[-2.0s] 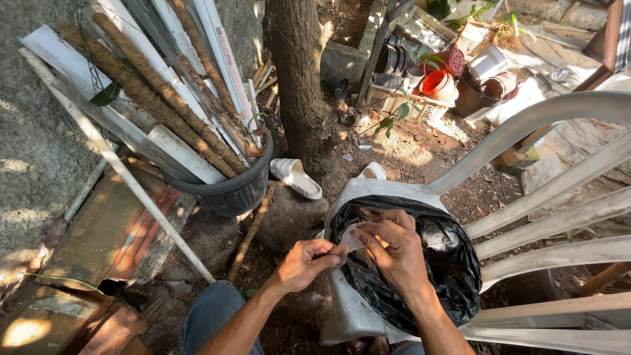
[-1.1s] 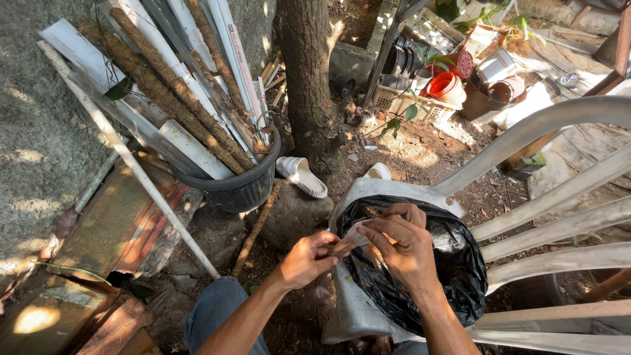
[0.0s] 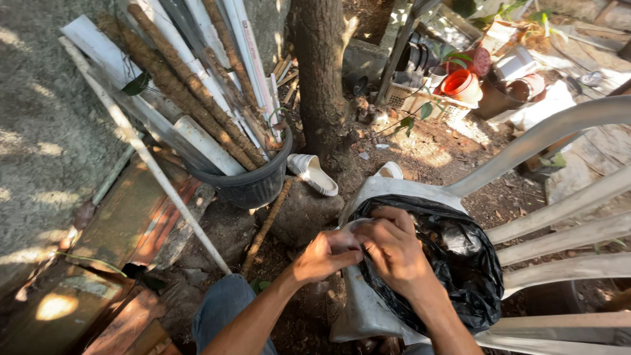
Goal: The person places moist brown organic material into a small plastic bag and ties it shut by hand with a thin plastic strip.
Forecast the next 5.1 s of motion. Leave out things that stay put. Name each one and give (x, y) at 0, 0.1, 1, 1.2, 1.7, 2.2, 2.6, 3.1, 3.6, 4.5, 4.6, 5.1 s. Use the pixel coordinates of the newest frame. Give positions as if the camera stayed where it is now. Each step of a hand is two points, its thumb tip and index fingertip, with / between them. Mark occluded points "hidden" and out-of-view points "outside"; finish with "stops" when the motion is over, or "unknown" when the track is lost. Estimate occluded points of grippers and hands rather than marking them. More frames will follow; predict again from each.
small clear plastic bag with brown material: (350, 235) (352, 238) (297, 234) (299, 235) (318, 216) (374, 214) (459, 240) (517, 282) (541, 310) outside outside outside
left hand: (356, 259)/(359, 248) (357, 258)/(353, 254) (318, 253)/(316, 251) (315, 252)/(314, 245) (327, 232)/(332, 231) (364, 231)/(369, 228) (429, 263)/(437, 265) (483, 288)/(490, 302) (492, 311)/(505, 322) outside outside outside
right hand: (363, 240)/(365, 231) (366, 235)/(366, 225) (310, 220)/(303, 212) (309, 217)/(304, 212) (333, 204)/(330, 197) (399, 187)/(399, 183) (593, 194)/(580, 193) outside outside outside outside outside

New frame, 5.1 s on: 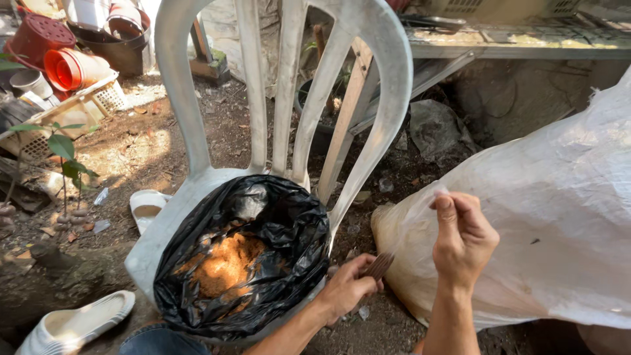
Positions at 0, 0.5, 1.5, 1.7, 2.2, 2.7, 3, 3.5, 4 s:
small clear plastic bag with brown material: (390, 251) (387, 256) (394, 256) (399, 253) (400, 259) (403, 262) (412, 262) stops
left hand: (378, 282)/(382, 275) (388, 266)/(394, 272) (386, 270)/(391, 273) (393, 260)/(398, 267) (395, 266)/(397, 267) (398, 292)/(401, 287) (399, 282)/(404, 284) (387, 287)/(392, 295) (395, 301)/(398, 284)
right hand: (443, 199)/(438, 195) (403, 238)/(403, 234) (436, 226)/(435, 222) (423, 227)/(425, 222) (442, 224)/(443, 218) (465, 223)/(462, 221) (457, 218)/(454, 216) (466, 216)/(463, 216) (451, 222)/(446, 220)

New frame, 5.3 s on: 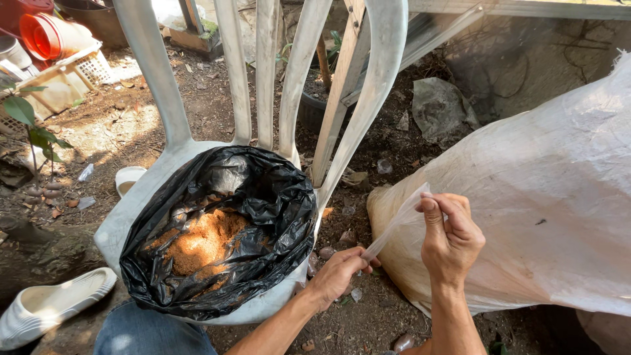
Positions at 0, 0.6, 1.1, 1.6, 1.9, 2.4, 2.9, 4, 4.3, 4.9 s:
small clear plastic bag with brown material: (380, 243) (379, 245) (380, 246) (379, 244) (383, 250) (386, 243) (396, 249) (396, 245) (395, 248) (383, 245)
left hand: (365, 264)/(376, 268) (360, 264)/(369, 270) (361, 266)/(377, 267) (378, 269)/(379, 276) (370, 267)/(375, 277) (366, 261)/(373, 264) (382, 273)/(382, 273) (372, 275)/(384, 274) (367, 272)/(380, 275) (379, 272)/(387, 276)
right hand: (423, 201)/(422, 196) (425, 202)/(424, 200) (432, 200)/(431, 197) (410, 205)/(407, 203) (452, 193)/(451, 190) (450, 196)/(449, 191) (475, 190)/(476, 184) (470, 191)/(469, 185) (473, 193)/(471, 186) (416, 211)/(412, 208)

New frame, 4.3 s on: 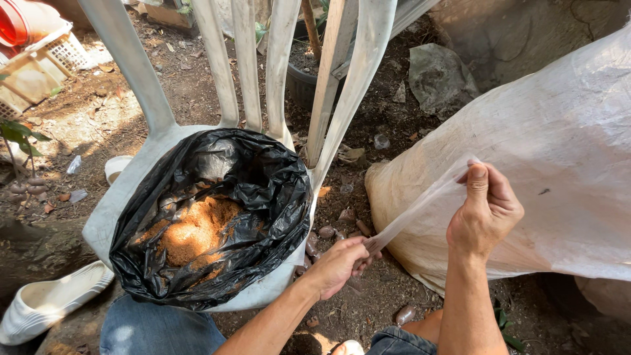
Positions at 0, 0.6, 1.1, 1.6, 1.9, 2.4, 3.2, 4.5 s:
right hand: (473, 170)/(471, 163) (414, 192)/(409, 189) (455, 177)/(453, 171) (455, 170)/(452, 163) (431, 180)/(427, 176) (477, 168)/(476, 162) (483, 168)/(481, 163) (449, 173)/(443, 170)

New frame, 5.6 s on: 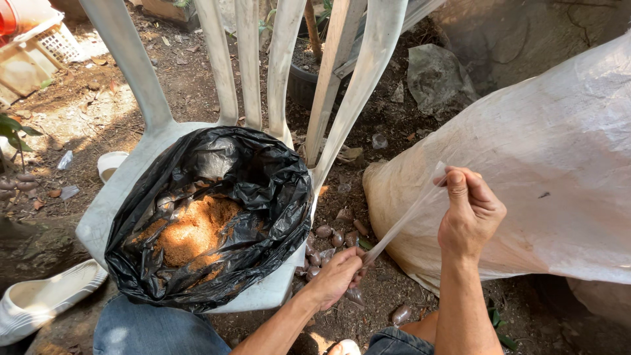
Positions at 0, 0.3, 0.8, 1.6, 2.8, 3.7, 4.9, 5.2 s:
small clear plastic bag with brown material: (386, 239) (378, 234) (388, 223) (389, 213) (400, 232) (391, 217) (392, 227) (396, 230)
left hand: (362, 262)/(368, 264) (367, 265)/(375, 255) (366, 245)/(375, 247) (356, 231)/(365, 234) (362, 253)/(371, 258) (359, 242)/(361, 235) (370, 249)/(378, 262) (369, 250)/(375, 262)
right hand: (452, 175)/(450, 168) (435, 184)/(432, 177) (482, 169)/(479, 163) (502, 174)/(495, 168) (496, 177)/(488, 172) (495, 169)/(487, 166) (490, 171)/(483, 169) (510, 174)/(503, 168)

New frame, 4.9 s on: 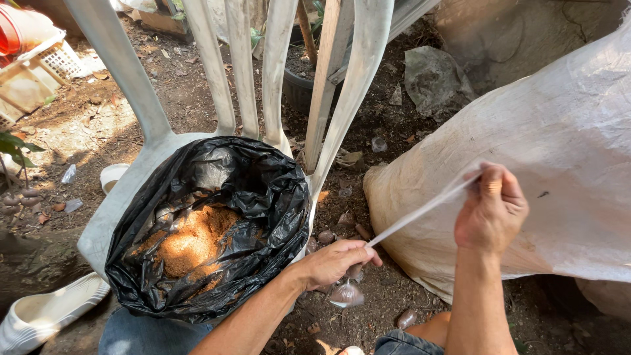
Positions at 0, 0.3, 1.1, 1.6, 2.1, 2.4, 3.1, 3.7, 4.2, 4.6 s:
left hand: (370, 253)/(378, 266) (369, 255)/(376, 266) (358, 246)/(368, 249) (367, 262)/(376, 272) (367, 252)/(375, 267) (363, 258)/(376, 260) (366, 256)/(371, 258) (363, 255)/(371, 247) (366, 254)/(375, 255) (363, 259)/(374, 259)
right hand: (486, 172)/(478, 170) (506, 173)/(498, 168) (501, 173)/(494, 170) (467, 181)/(459, 177) (503, 174)/(494, 170) (501, 172)/(493, 170) (502, 175)/(493, 170) (499, 173)/(491, 169) (507, 173)/(499, 170) (499, 175)/(492, 172)

